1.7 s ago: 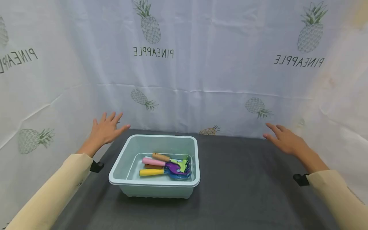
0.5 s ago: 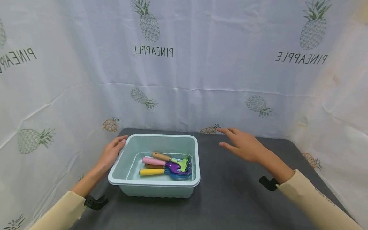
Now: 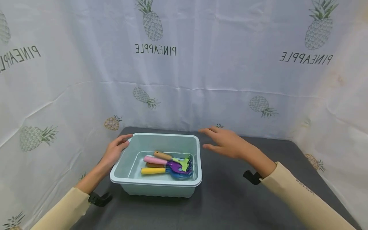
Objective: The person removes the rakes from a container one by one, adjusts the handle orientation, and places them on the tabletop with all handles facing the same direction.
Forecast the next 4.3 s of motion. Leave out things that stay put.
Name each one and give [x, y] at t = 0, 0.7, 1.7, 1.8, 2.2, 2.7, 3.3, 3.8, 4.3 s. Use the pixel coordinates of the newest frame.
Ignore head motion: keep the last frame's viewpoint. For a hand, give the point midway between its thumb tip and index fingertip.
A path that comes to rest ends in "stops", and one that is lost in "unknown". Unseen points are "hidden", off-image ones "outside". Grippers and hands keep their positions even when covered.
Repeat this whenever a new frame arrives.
right hand: [200, 141] [164, 146] [154, 149] [154, 150] [156, 155] [157, 159] [158, 159] [161, 159] [156, 157]

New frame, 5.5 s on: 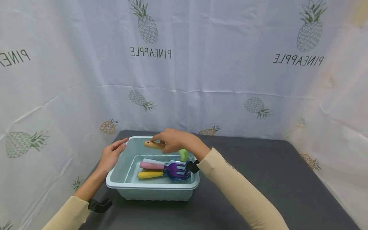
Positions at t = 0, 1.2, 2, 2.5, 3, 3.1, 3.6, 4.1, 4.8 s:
small green rake with wooden handle: [167, 148] [216, 140] [221, 150] [221, 154] stops
right hand: [155, 148] [204, 138] [215, 150] [216, 153] [215, 153] [215, 153] [216, 153] [216, 153] [214, 149]

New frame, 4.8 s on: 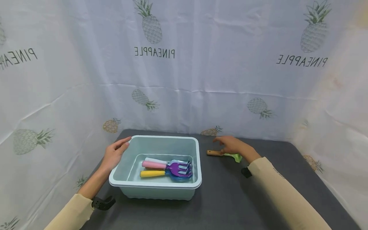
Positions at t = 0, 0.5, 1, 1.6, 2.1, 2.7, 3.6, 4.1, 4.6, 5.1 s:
right hand: [217, 149] [209, 141] [193, 140] [166, 146] [154, 154] [152, 160] [149, 163] [153, 168] [155, 168] [152, 168]

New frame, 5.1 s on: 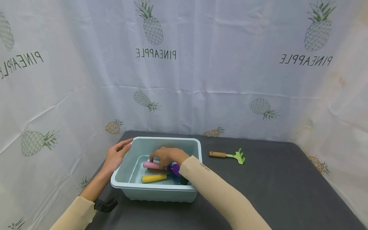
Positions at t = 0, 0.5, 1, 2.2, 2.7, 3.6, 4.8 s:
purple rake with pink handle: [168, 167] [168, 166] [167, 164] [165, 155] [174, 148] [213, 139] [239, 162]
right hand: [153, 169] [152, 168] [150, 166] [149, 157] [159, 149] [197, 138] [226, 160]

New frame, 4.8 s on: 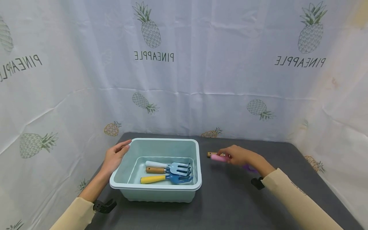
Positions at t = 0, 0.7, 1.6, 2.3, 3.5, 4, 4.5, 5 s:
purple rake with pink handle: [236, 162] [234, 172] stops
right hand: [223, 160] [222, 171] [221, 171] [222, 171] [203, 144] [177, 141] [157, 149] [152, 158]

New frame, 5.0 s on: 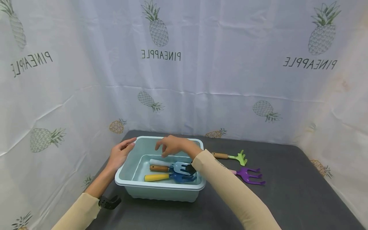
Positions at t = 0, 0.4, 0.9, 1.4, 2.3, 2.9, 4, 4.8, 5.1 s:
light blue rake: [173, 165] [173, 165] [173, 165] [172, 165] [172, 165] [171, 165] [170, 163] [170, 158] [170, 153]

